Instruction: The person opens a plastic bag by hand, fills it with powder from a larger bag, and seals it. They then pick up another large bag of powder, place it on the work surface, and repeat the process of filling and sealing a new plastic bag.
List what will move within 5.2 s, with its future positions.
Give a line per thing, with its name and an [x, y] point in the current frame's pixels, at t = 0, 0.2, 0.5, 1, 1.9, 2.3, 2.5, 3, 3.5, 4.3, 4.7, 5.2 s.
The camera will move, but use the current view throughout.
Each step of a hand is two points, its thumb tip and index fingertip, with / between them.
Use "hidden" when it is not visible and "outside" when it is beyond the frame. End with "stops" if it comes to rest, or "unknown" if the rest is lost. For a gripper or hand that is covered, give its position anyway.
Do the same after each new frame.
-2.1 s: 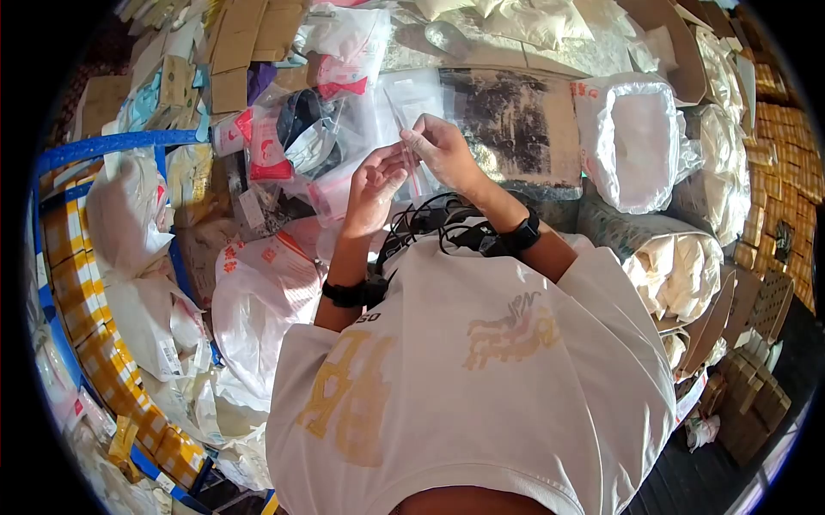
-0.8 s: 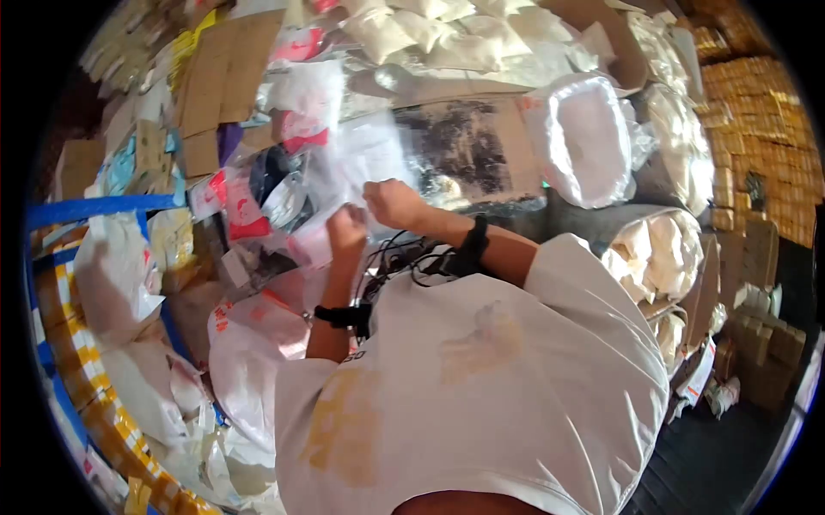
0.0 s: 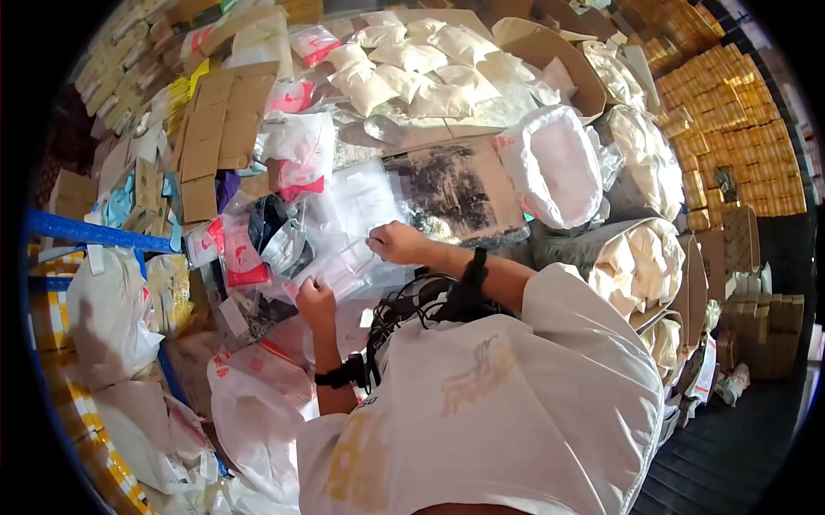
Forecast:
clear zip bag with red seal strip: [340, 268] [329, 274] [329, 270] [339, 251] [315, 219] [328, 208] [330, 198] [338, 180] [348, 205] [356, 214] [360, 211] [365, 211]
pouch of cream powder: [441, 99] [441, 99] [441, 99] [425, 70] [422, 49] [357, 145] [350, 183] [344, 179] [360, 203] [356, 224] [371, 212] [373, 210]
left hand: [319, 276]/[317, 284] [297, 279]/[295, 288] [304, 293]/[303, 302] [327, 270]/[331, 282] [305, 237]/[299, 237] [304, 203]/[301, 204] [319, 200]/[328, 197] [334, 195]/[351, 190] [351, 215]/[364, 213] [347, 231]/[357, 232] [349, 225]/[352, 223] [358, 224]/[372, 215]
right hand: [370, 243]/[380, 246] [393, 177]/[401, 174] [430, 117]/[427, 87] [426, 110]/[417, 87] [436, 69]/[426, 68] [378, 151]/[359, 159] [361, 181]/[347, 191] [354, 185]/[346, 182] [357, 201]/[360, 201] [360, 218]/[356, 226] [366, 207]/[360, 214] [370, 201]/[362, 209]

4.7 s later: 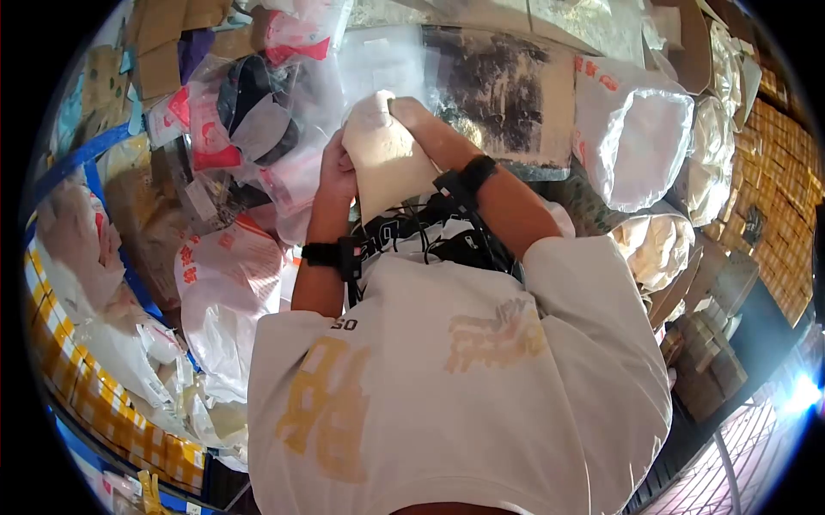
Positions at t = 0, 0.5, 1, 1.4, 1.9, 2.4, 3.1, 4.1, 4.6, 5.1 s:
clear zip bag with red seal strip: [371, 109] [378, 111] [380, 113] [385, 125] [378, 122] [376, 121] [373, 125] [375, 123] [364, 119] [352, 114]
pouch of cream powder: [387, 154] [391, 155] [391, 160] [395, 170] [390, 155] [385, 151] [374, 146] [375, 129] [363, 124] [352, 115]
left hand: [350, 128]/[354, 130] [364, 128]/[388, 118] [371, 141]/[378, 136] [378, 148]/[376, 141] [359, 132]/[376, 126] [351, 128]/[367, 123] [346, 122]/[369, 117] [347, 120]/[357, 112] [337, 129]/[330, 120] [326, 123]/[317, 117]
right hand: [382, 105]/[371, 110] [390, 99]/[375, 105] [394, 116]/[390, 108] [396, 100]/[398, 98] [402, 108]/[398, 109] [405, 116]/[391, 117] [389, 125]/[384, 121] [393, 107]/[397, 104] [388, 112]/[392, 108] [374, 109]/[380, 98]

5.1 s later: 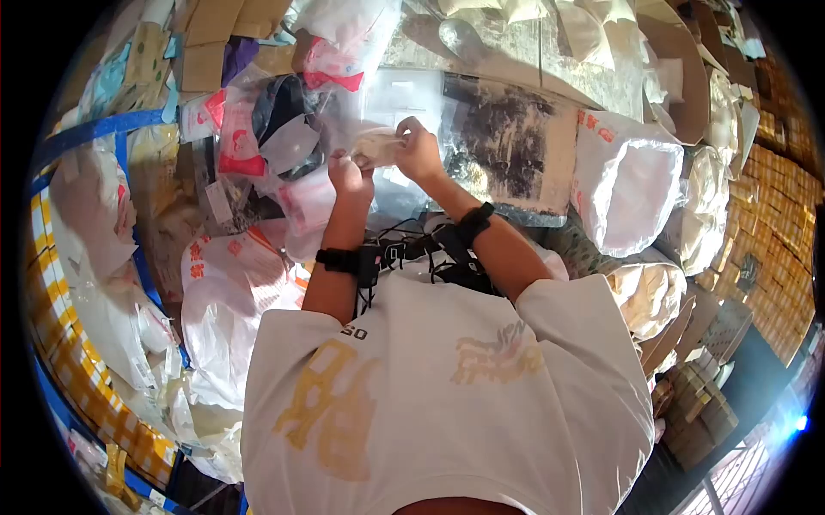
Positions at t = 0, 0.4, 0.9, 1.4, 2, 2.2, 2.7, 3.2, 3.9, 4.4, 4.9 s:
clear zip bag with red seal strip: [376, 145] [387, 135] [405, 139] [404, 129] [403, 120] [406, 116] stops
pouch of cream powder: [376, 147] [388, 138] [405, 139] [404, 130] [403, 122] [406, 116] [411, 113] [411, 115] [409, 112] [412, 117] [412, 120]
left hand: [352, 151]/[345, 144] [378, 139]/[364, 141] [386, 151]/[381, 156] [388, 134]/[392, 132] [369, 126]/[371, 126] [366, 121]/[371, 114] [391, 144]/[397, 128] [384, 124]/[385, 122] [384, 135]/[379, 129] [395, 135]/[393, 124] [382, 126]/[382, 123]
right hand: [398, 144]/[403, 135] [412, 125]/[416, 126] [431, 136]/[427, 128] [424, 128]/[429, 120] [432, 116]/[436, 110] [447, 110]/[437, 97] [450, 109]/[440, 102] [446, 115]/[443, 110] [445, 104]/[441, 99] [441, 126]/[425, 103] [434, 106]/[431, 103]

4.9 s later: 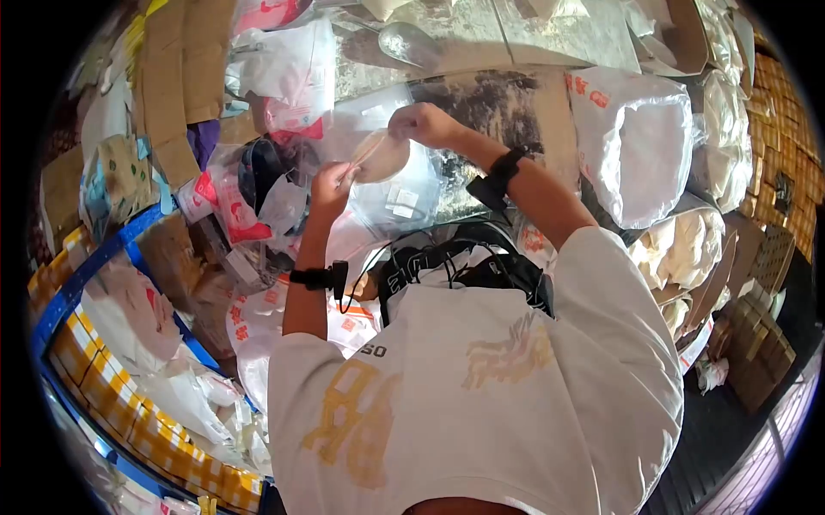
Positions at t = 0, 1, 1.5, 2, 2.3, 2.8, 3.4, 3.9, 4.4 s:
left hand: [354, 171]/[354, 167] [351, 183]/[351, 180] [348, 181]/[348, 175] [348, 180]/[344, 173] [339, 173]/[343, 166] [366, 169]/[363, 164] [358, 162]/[358, 166] [354, 163]/[355, 174] [383, 152]/[376, 149]
right hand: [397, 135]/[393, 132] [407, 131]/[403, 128] [395, 142]/[396, 130] [409, 129]/[402, 123] [412, 128]/[398, 120] [408, 153]/[398, 143] [394, 123]/[394, 124] [406, 124]/[396, 119] [407, 124]/[406, 120]

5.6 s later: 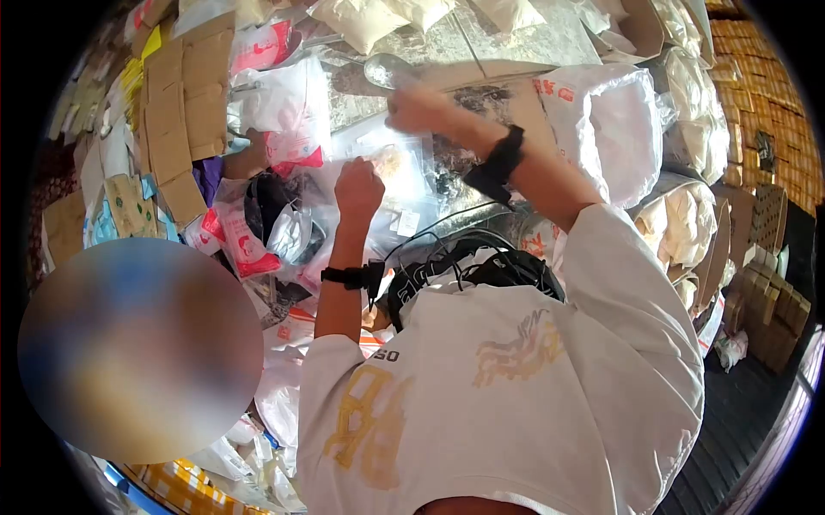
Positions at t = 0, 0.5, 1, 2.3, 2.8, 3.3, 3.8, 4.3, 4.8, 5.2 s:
left hand: [373, 171]/[373, 170] [378, 162]/[374, 163] [371, 162]/[367, 166] [379, 149]/[377, 153] [378, 148]/[374, 155] [370, 154]/[368, 157] [377, 150]/[370, 151] [373, 152]/[373, 153] [365, 170]/[362, 173] [347, 189]/[343, 198]
right hand: [399, 126]/[397, 120] [389, 145]/[383, 149] [385, 140]/[381, 149] [391, 140]/[384, 145] [384, 144]/[385, 147] stops

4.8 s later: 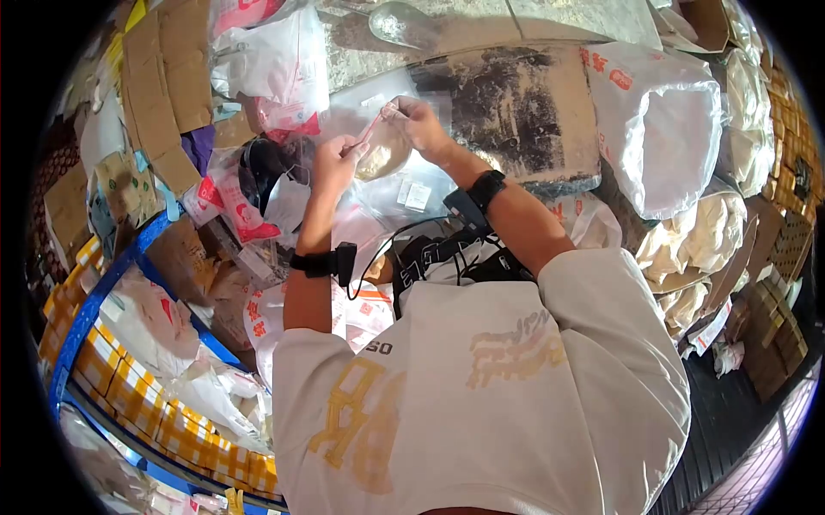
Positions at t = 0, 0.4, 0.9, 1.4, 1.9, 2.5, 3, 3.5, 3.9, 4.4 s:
clear zip bag with red seal strip: [380, 144] [375, 145] [381, 147] [354, 164] [431, 250] [604, 261] [697, 247] hidden hidden hidden
pouch of cream powder: [383, 149] [379, 150] [385, 153] [355, 171] [438, 254] [602, 264] [696, 249] hidden hidden hidden
left hand: [366, 145]/[362, 147] [344, 169]/[341, 176] [366, 154]/[355, 153] [384, 167]/[366, 150] [447, 249]/[431, 194] [598, 265]/[586, 229] [685, 247]/[681, 227] [621, 242]/[607, 226] [609, 244]/[602, 232] [491, 232]/[490, 220]
right hand: [383, 113]/[383, 118] [384, 112]/[386, 117] [388, 126]/[381, 128] [349, 150]/[345, 161] [419, 253]/[408, 240] [623, 282]/[602, 261] [701, 260]/[690, 246] unknown

